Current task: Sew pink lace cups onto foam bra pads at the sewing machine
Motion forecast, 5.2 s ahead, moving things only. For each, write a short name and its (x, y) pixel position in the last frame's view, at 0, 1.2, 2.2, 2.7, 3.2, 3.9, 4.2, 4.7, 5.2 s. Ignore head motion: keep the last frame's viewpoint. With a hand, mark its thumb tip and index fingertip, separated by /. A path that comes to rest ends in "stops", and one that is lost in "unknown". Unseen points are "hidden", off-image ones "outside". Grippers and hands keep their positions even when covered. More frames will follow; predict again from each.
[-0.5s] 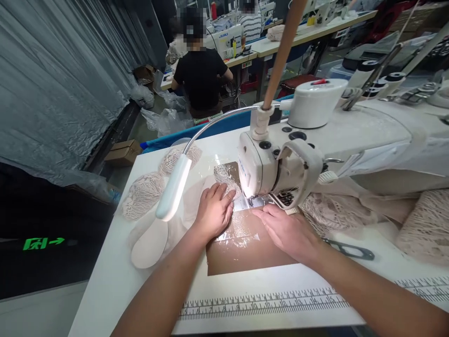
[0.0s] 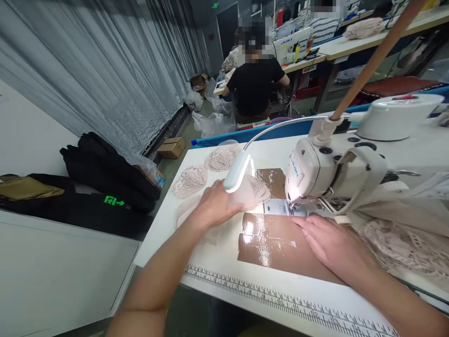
pink lace cup with foam pad: (191, 213) (282, 254) (269, 292) (280, 258) (282, 259) (278, 249) (273, 244) (272, 243) (269, 239)
left hand: (242, 202)/(235, 187) (272, 217)/(276, 212) (280, 251)/(273, 248) (273, 211)/(274, 215) (293, 237)/(297, 221) (285, 233)/(293, 214) (278, 223)/(291, 217) (290, 231)/(291, 221) (283, 226)/(297, 221)
right hand: (310, 228)/(296, 220) (307, 253)/(337, 276) (330, 229)/(322, 237) (304, 243)/(308, 254) (304, 232)/(295, 223) (304, 230)/(297, 220) (316, 226)/(301, 226) (313, 232)/(302, 235) (317, 226)/(300, 224)

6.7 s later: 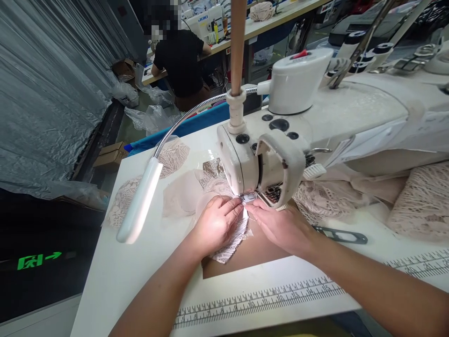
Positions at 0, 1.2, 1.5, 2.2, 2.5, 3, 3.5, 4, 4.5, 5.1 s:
pink lace cup with foam pad: (223, 227) (221, 214) (221, 214) (219, 210) (220, 208) (218, 202) (218, 202) (219, 203) (219, 203) (218, 199)
left hand: (237, 219)/(246, 208) (235, 216)/(232, 221) (232, 215)/(231, 220) (239, 228)/(244, 209) (238, 226)/(243, 208) (232, 227)/(243, 217) (231, 230)/(244, 224) (226, 233)/(247, 231) (226, 235)/(246, 236) (240, 222)/(244, 209)
right hand: (260, 211)/(251, 213) (260, 212)/(251, 216) (261, 216)/(246, 215) (262, 214)/(247, 212) (262, 213)/(245, 208) (264, 226)/(246, 227) (266, 226)/(249, 227) (267, 226)/(251, 229) (261, 227)/(248, 229) (261, 230)/(251, 233)

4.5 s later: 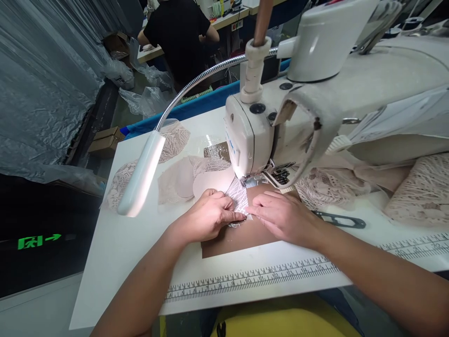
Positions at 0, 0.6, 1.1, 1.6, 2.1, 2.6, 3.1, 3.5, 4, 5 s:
pink lace cup with foam pad: (220, 187) (219, 183) (217, 181) (213, 177) (211, 174) (224, 203) (226, 204) (226, 201) (225, 198) (216, 186)
left hand: (226, 218)/(246, 219) (240, 206)/(245, 194) (238, 203)/(245, 192) (235, 198)/(243, 190) (233, 196)/(238, 185) (241, 211)/(242, 201) (245, 214)/(249, 198) (246, 210)/(248, 192) (243, 209)/(247, 195) (231, 192)/(227, 179)
right hand: (262, 211)/(248, 213) (261, 214)/(251, 217) (263, 206)/(251, 206) (265, 195)/(248, 192) (265, 195)/(248, 193) (265, 192)/(254, 194) (262, 202)/(250, 201) (262, 200)/(252, 199) (265, 210)/(256, 213) (261, 201)/(247, 195)

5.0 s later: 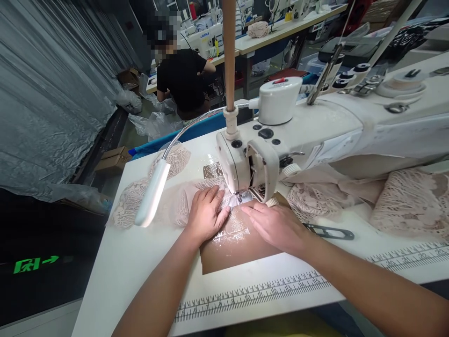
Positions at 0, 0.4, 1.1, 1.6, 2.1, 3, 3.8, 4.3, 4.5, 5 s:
pink lace cup with foam pad: (214, 202) (200, 204) (237, 257) (234, 261) (235, 272) (240, 276) (243, 275) (245, 275) (251, 275) (256, 269)
dark metal thread snips: (330, 232) (300, 228) (284, 231) (271, 233) (244, 229) (244, 228) (238, 226) (238, 226) (249, 227) (257, 223)
left hand: (229, 207)/(225, 195) (213, 203)/(217, 194) (230, 236)/(224, 205) (231, 232)/(231, 227) (236, 236)/(232, 243) (237, 238)/(235, 238) (236, 236)/(239, 234) (240, 236)/(241, 238) (232, 246)/(234, 233) (191, 237)/(193, 229)
right hand: (256, 215)/(243, 209) (308, 230)/(299, 230) (336, 242)/(307, 223) (267, 235)/(252, 222) (238, 231)/(233, 230) (239, 230)/(236, 232) (241, 230)/(238, 225) (238, 234)/(233, 224) (241, 232)/(243, 236) (253, 228)/(257, 233)

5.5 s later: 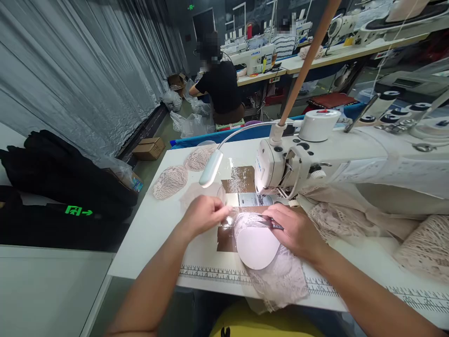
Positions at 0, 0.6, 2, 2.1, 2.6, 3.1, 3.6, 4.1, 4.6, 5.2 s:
pink lace cup with foam pad: (202, 194) (202, 194) (218, 195) (218, 200) (234, 237) (231, 246) (235, 249) (240, 250) (244, 246) (234, 242)
pink lace cup with foam pad: (267, 255) (265, 263) (266, 264) (265, 267) (304, 281) stops
dark metal thread snips: (270, 223) (271, 225) (270, 231) (252, 248) (266, 217) (263, 213) (260, 218) (264, 218) (260, 214) (258, 214)
left hand: (229, 207)/(220, 218) (255, 222)/(252, 226) (232, 203)/(231, 199) (225, 200)/(223, 185) (241, 209)/(235, 214) (251, 221)/(245, 223) (254, 223)/(246, 225) (233, 234)/(235, 226) (248, 219)/(244, 222) (248, 216)/(243, 220)
right hand: (270, 221)/(263, 220) (261, 226)/(265, 232) (264, 232)/(252, 220) (264, 247)/(248, 246) (257, 222)/(254, 217) (254, 215)/(250, 212) (252, 219)/(250, 219) (254, 221)/(258, 228) (250, 214)/(255, 223) (256, 210)/(250, 210)

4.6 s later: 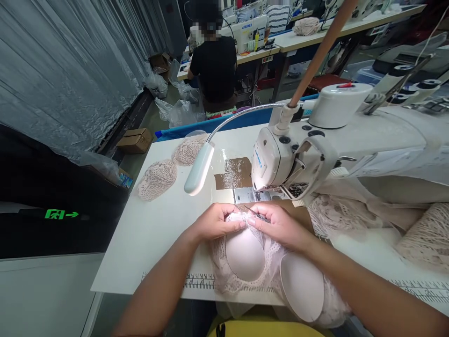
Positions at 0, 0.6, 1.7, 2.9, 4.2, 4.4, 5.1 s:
pink lace cup with foam pad: (242, 253) (231, 249) (235, 250) (242, 248) (249, 227) stops
dark metal thread snips: (258, 215) (257, 215) (258, 216) (260, 216) (274, 217) (273, 217) (272, 224)
left hand: (246, 223)/(240, 224) (246, 219)/(240, 222) (249, 222)/(245, 223) (250, 224)/(238, 225) (235, 194)/(236, 195) (247, 204)/(248, 198) (249, 216)/(253, 207)
right hand: (247, 216)/(253, 224) (254, 211)/(247, 210) (256, 220)/(251, 216) (249, 217)/(251, 221) (280, 219)/(267, 215) (277, 217)/(266, 213) (274, 221)/(279, 231)

